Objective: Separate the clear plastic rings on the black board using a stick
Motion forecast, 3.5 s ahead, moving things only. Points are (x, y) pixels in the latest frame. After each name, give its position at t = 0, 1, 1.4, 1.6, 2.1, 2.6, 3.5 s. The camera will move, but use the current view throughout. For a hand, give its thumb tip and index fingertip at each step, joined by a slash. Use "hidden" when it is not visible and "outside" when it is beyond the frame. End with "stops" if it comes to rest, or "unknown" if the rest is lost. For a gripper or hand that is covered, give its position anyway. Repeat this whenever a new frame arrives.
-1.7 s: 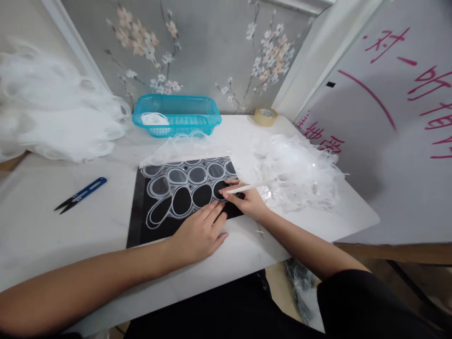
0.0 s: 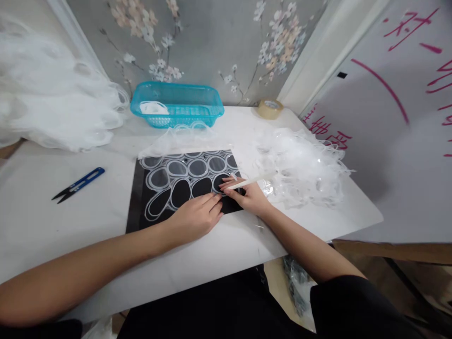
white stick: (244, 184) (246, 182) (262, 156) (250, 163) (224, 187) (234, 178) (271, 171)
clear plastic ring: (230, 183) (226, 177) (233, 172) (224, 193) (202, 211) (204, 209) (237, 178)
left hand: (222, 213)/(223, 206) (222, 213)/(220, 204) (212, 190)/(212, 167) (199, 179)/(206, 168) (195, 192)/(208, 187) (209, 199)/(217, 197) (242, 225)/(242, 200)
right hand: (224, 191)/(220, 191) (236, 165)/(228, 165) (238, 155)/(231, 159) (222, 173)/(214, 174) (227, 184)/(214, 191) (225, 187)/(216, 189) (247, 178)/(242, 178)

